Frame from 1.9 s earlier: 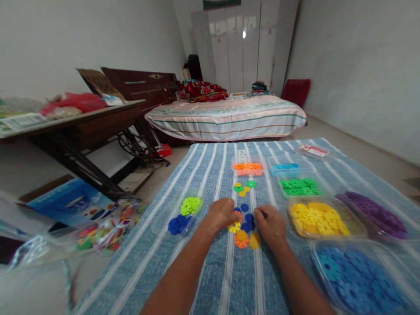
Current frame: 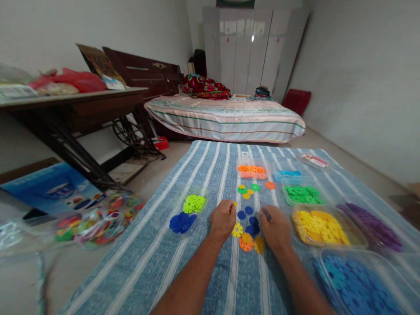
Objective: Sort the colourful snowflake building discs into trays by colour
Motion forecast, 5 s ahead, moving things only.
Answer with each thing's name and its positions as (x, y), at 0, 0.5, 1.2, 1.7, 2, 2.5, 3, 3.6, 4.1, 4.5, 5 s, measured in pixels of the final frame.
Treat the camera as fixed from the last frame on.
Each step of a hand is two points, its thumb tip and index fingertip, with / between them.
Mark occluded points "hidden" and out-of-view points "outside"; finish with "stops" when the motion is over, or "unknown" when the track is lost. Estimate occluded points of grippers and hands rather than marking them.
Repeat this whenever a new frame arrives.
orange snowflake disc: (270, 186) (265, 180) (256, 173) hidden hidden hidden hidden hidden hidden hidden hidden
golden yellow snowflake disc: (259, 245) (259, 245) (259, 245) (261, 244) (260, 251) (309, 212) (297, 231) (302, 207) (306, 193) hidden hidden
left hand: (232, 208)/(235, 211) (229, 207)/(232, 202) (232, 209)/(236, 206) (233, 207)/(236, 207) (233, 207)/(236, 208) (233, 207)/(235, 208) (248, 216)/(249, 214) (250, 219)/(249, 220) (246, 216)/(247, 219) (252, 222)/(250, 224) (253, 233)/(250, 231)
right hand: (263, 211)/(260, 208) (267, 187)/(267, 187) (257, 175)/(260, 175) (259, 245)/(261, 233) (261, 250)/(259, 248) (301, 206)/(304, 205) (289, 219)/(287, 222) (298, 197)/(300, 190) (312, 192)/(315, 194) (280, 222)/(280, 230) (270, 222)/(267, 222)

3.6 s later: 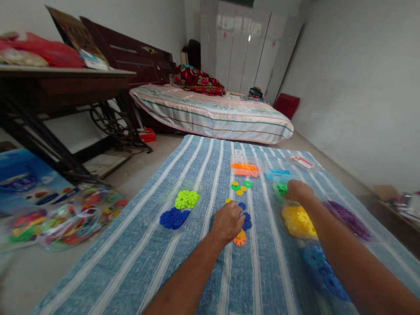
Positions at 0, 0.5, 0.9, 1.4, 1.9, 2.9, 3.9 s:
golden yellow snowflake disc: (293, 205) (295, 192) hidden hidden hidden hidden hidden
left hand: (243, 216)/(241, 217) (239, 212)/(240, 216) (245, 219)/(243, 220) (245, 229)/(242, 227) (201, 207)/(203, 210) (235, 211)/(233, 209) (163, 212)/(168, 214)
right hand: (287, 196)/(289, 189) (300, 191)/(303, 193) (272, 218)/(271, 226) (261, 218)/(259, 219) stops

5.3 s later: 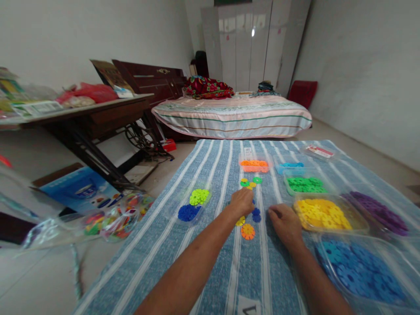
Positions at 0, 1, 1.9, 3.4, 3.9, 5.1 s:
left hand: (251, 205)/(251, 203) (188, 209)/(192, 212) (257, 215)/(254, 211) (214, 203)/(216, 207) (258, 218)/(256, 216) (194, 199)/(197, 204)

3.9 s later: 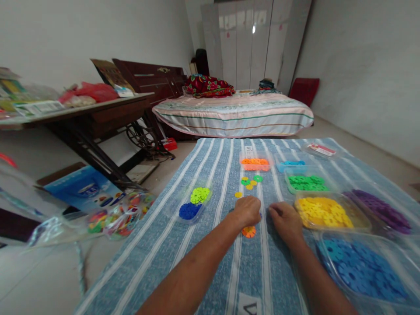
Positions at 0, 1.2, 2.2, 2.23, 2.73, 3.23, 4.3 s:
large yellow snowflake disc: (240, 218) (240, 218) (243, 206) (247, 205) hidden hidden hidden
left hand: (258, 216)/(256, 214) (195, 197)/(197, 202) (240, 206)/(241, 206) (243, 204)/(244, 204) (272, 197)/(273, 198) (244, 229)/(244, 225) (292, 200)/(294, 197)

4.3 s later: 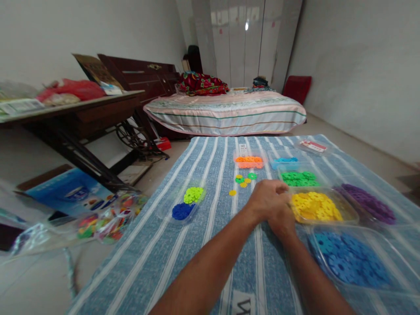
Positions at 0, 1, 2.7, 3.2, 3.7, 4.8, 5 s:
left hand: (284, 197)/(286, 194) (206, 206)/(210, 209) (238, 178)/(235, 178) unknown

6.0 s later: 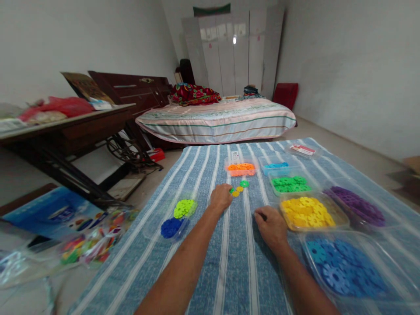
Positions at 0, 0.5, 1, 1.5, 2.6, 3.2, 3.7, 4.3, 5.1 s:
green snowflake disc: (232, 190) (231, 192) (218, 191) (201, 190) hidden hidden hidden hidden hidden
left hand: (227, 193)/(232, 192) (228, 195)/(230, 194) (228, 193)/(229, 195) (199, 187)/(203, 190) (246, 184)/(247, 186) (238, 198)/(236, 196) (236, 196)/(237, 194) (266, 188)/(267, 185) (246, 193)/(245, 192)

